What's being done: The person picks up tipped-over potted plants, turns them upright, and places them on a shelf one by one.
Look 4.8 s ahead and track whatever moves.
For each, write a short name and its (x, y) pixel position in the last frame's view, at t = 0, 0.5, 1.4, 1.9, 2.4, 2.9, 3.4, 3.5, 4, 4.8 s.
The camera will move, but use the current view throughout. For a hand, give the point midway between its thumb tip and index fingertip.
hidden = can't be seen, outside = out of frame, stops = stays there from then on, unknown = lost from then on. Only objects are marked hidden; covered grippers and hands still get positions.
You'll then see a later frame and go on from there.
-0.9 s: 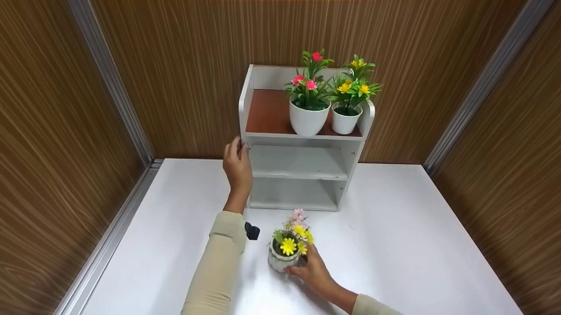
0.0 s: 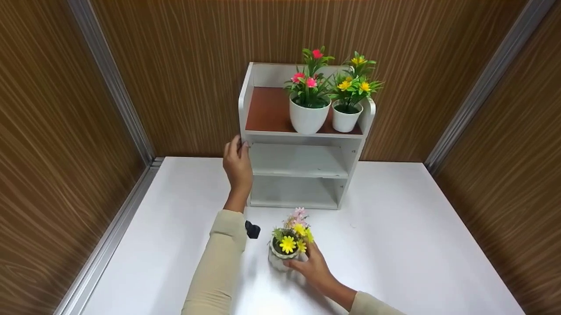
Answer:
ribbed ceramic pot with yellow and pale pink flowers: (286, 248) (285, 248) (288, 242) (292, 226) (287, 199) (282, 170) (276, 142) (274, 139) (270, 124) (268, 115)
right hand: (296, 244) (295, 243) (296, 236) (297, 221) (293, 195) (286, 166) (280, 140) (279, 136) (273, 123) (270, 115)

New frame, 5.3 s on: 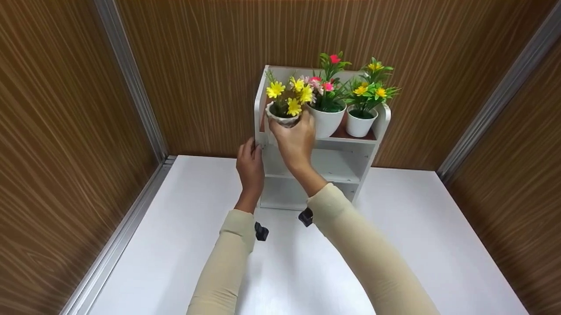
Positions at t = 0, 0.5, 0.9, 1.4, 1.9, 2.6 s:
right hand: (288, 109) (287, 107) (288, 102) (287, 101) (289, 102) (292, 128)

